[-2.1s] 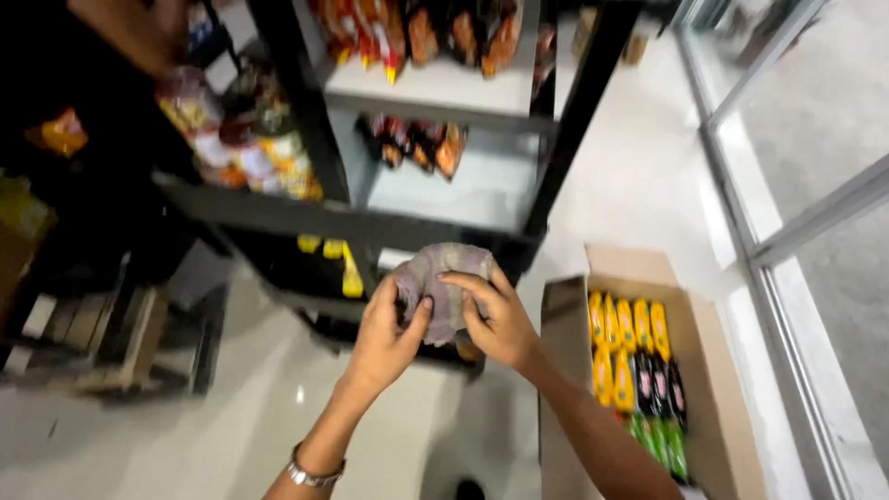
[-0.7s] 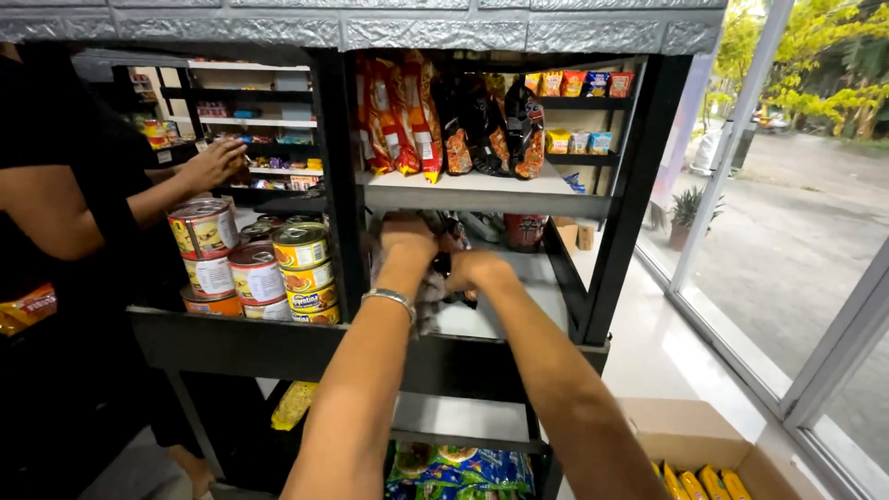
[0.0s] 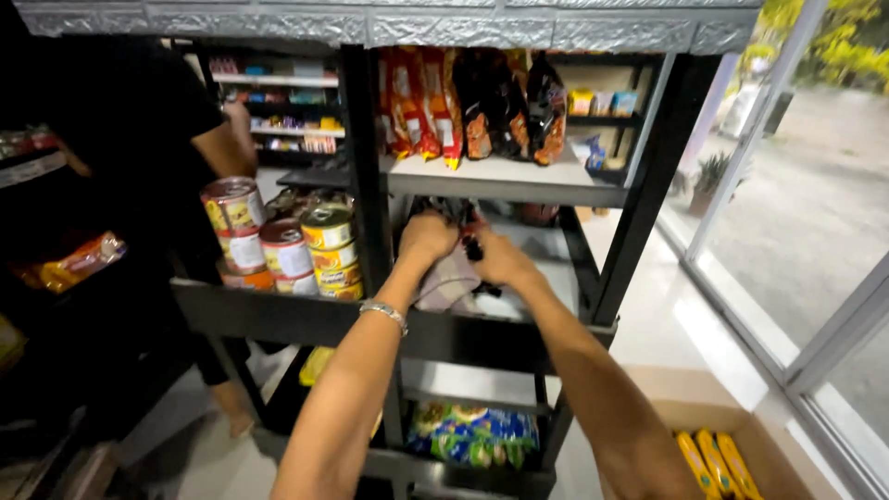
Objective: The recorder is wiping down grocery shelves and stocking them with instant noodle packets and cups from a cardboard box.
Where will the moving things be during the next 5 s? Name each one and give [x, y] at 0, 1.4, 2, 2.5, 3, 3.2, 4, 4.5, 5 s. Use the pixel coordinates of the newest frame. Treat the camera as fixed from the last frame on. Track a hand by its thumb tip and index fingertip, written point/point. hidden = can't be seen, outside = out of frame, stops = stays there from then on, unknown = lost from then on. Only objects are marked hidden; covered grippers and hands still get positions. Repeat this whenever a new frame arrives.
grey cleaning cloth: [447, 282] outside outside outside outside outside outside [880, 265] [741, 230]
bunch of black noodle packets: [442, 215] outside outside outside outside stops
black noodle packet: [474, 243] outside outside outside outside stops
left hand: [451, 226]/[444, 227] outside outside outside outside outside outside [881, 249]/[854, 252] [741, 221]/[721, 217]
right hand: [468, 265]/[470, 240] outside outside outside outside outside outside [874, 258]/[853, 251] [733, 228]/[712, 224]

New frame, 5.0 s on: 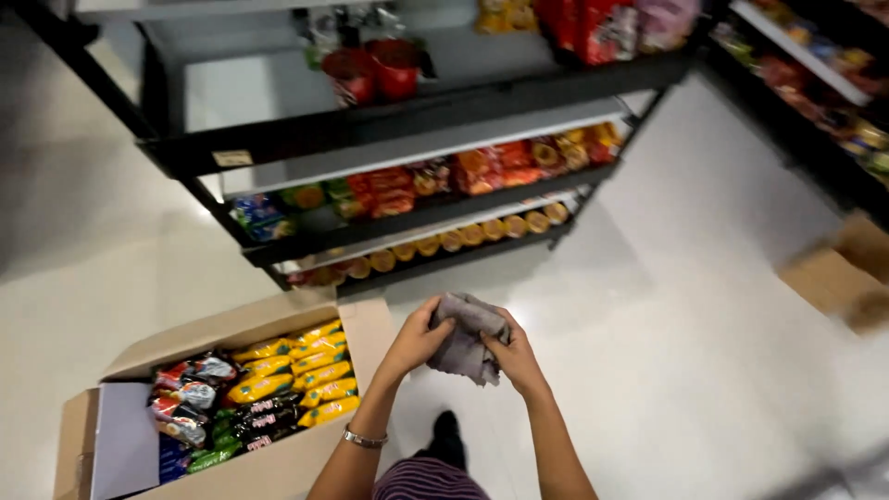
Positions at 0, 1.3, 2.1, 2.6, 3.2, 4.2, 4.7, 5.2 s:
grey cleaning cloth: [465, 336] [382, 129] [425, 152] [489, 240] [484, 345] [334, 450] [319, 425] [433, 319]
red noodle cup: [349, 75] [346, 59] [389, 90] [454, 183] [436, 302] [287, 406] [277, 389] [301, 377]
red noodle cup: [394, 67] [392, 56] [443, 99] [489, 188] [460, 273] [329, 380] stops
left hand: [452, 321]/[452, 296] [375, 75]/[336, 47] [415, 128]/[370, 92] [472, 207]/[432, 187] [454, 307]/[408, 322] [317, 421]/[268, 424] [300, 388]/[262, 389] [415, 275]/[402, 264]
right hand: [481, 332]/[481, 309] [387, 88]/[385, 41] [426, 128]/[438, 85] [481, 212]/[502, 162] [467, 298]/[465, 242] [330, 402]/[330, 351] [366, 372]/[360, 335] [469, 284]/[469, 264]

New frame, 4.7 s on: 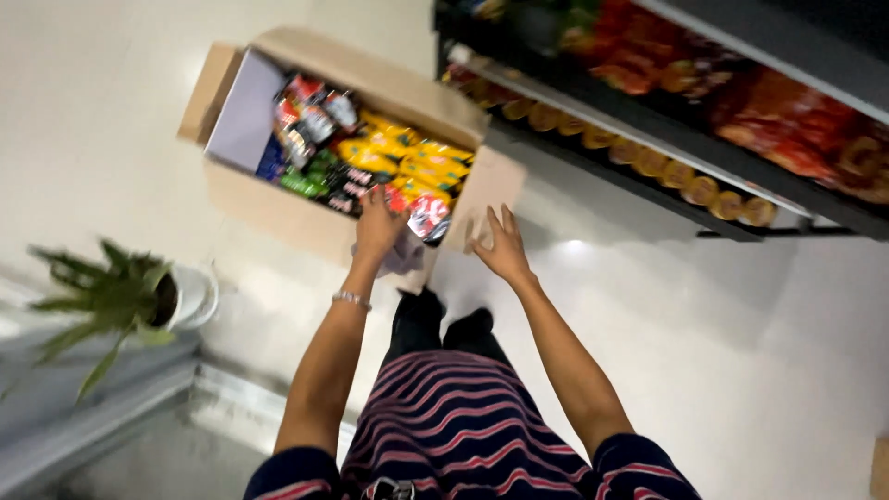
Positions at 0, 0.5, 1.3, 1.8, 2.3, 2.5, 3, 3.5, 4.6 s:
grey cleaning cloth: [403, 254] [589, 281] [725, 72] outside outside outside outside outside outside
red noodle cup: [393, 203] [373, 212] stops
left hand: [409, 211]/[378, 184] [618, 225]/[613, 198] outside outside outside outside outside outside outside
right hand: [471, 244]/[491, 206] [648, 267]/[667, 245] [881, 43]/outside outside outside outside outside outside outside

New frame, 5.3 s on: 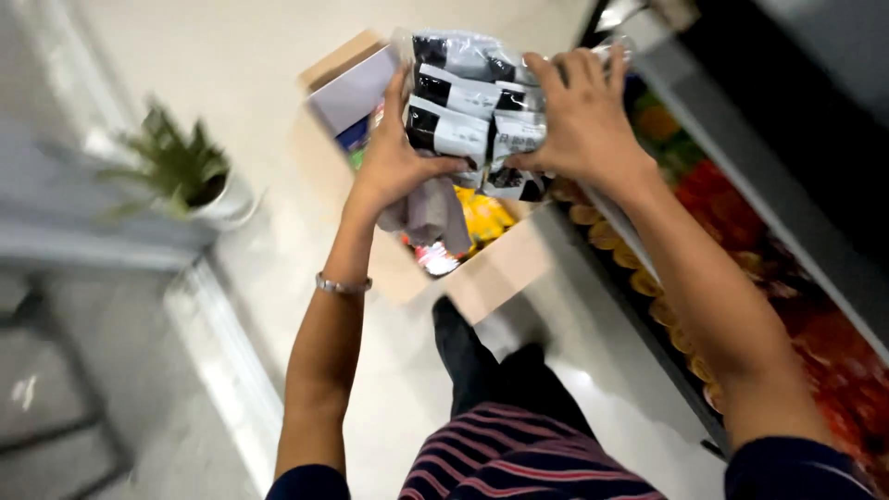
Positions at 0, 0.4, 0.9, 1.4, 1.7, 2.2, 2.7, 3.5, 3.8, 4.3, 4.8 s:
grey cleaning cloth: [428, 215] [369, 219] [414, 199] [433, 199] [459, 266] [543, 453] outside outside outside outside outside
bunch of white seaweed packs: [472, 114] [412, 172] [460, 199] [471, 204] [458, 188] stops
left hand: [465, 167]/[403, 59] [388, 171]/[347, 129] [442, 162]/[423, 133] [461, 165]/[458, 144] [487, 223]/[489, 215] [551, 450]/[570, 421] outside outside outside outside outside
right hand: [512, 169]/[530, 55] [424, 179]/[423, 118] [460, 197]/[492, 175] [453, 217]/[480, 193] [456, 264]/[490, 246] [545, 443]/[570, 415] outside outside outside outside outside

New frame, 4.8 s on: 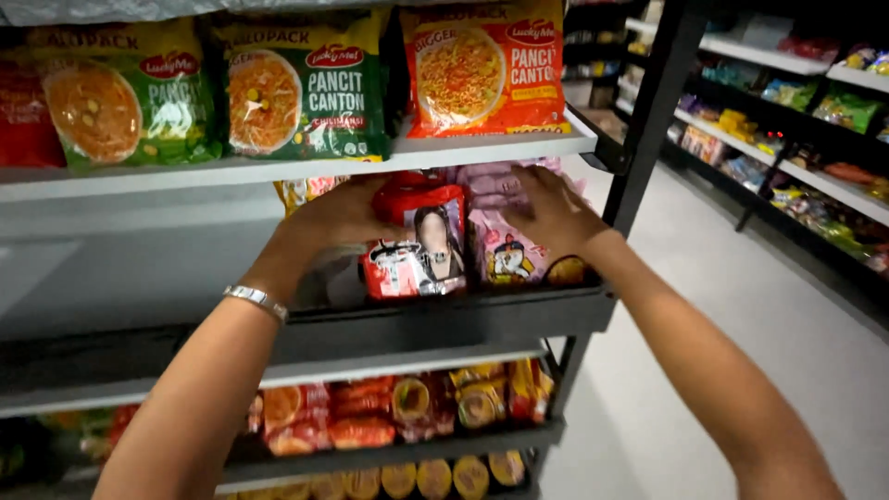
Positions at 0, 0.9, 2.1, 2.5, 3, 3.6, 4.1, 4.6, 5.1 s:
grey cleaning cloth: [338, 282] [334, 287] [275, 313] [176, 388] outside outside outside outside outside
bunch of red Shin noodle packets: [417, 243] [424, 253] [412, 275] [312, 293] [59, 420] outside outside outside outside
bunch of pink noodle packets: [525, 236] [536, 242] [511, 241] [491, 248] [298, 291] outside outside outside outside
left hand: [411, 238]/[401, 181] [418, 274]/[404, 188] [401, 332]/[400, 245] [322, 373]/[287, 286] [147, 493]/outside outside unknown
right hand: [502, 220]/[510, 166] [519, 282]/[500, 204] [522, 294]/[492, 216] [492, 311]/[500, 236] [327, 380]/[318, 230] outside outside outside outside

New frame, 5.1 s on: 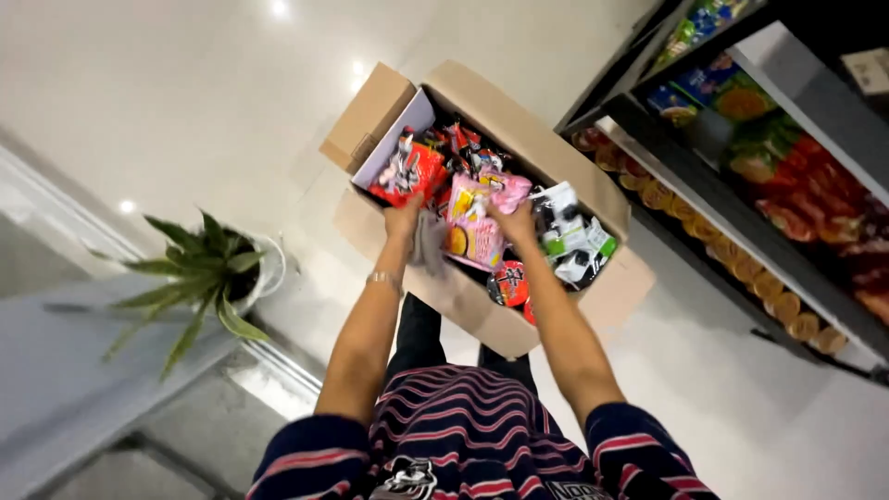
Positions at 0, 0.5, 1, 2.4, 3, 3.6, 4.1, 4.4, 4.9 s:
grey cleaning cloth: [428, 242] [494, 290] [676, 488] outside outside outside outside outside outside
bunch of red Shin noodle packets: [408, 171] [416, 195] [416, 195] hidden hidden hidden hidden hidden hidden
left hand: [419, 194]/[417, 205] [481, 247]/[483, 247] [690, 477]/[698, 467] outside outside outside outside outside outside
right hand: [489, 207]/[518, 199] [526, 267]/[518, 252] outside/[696, 494] outside outside outside outside outside outside

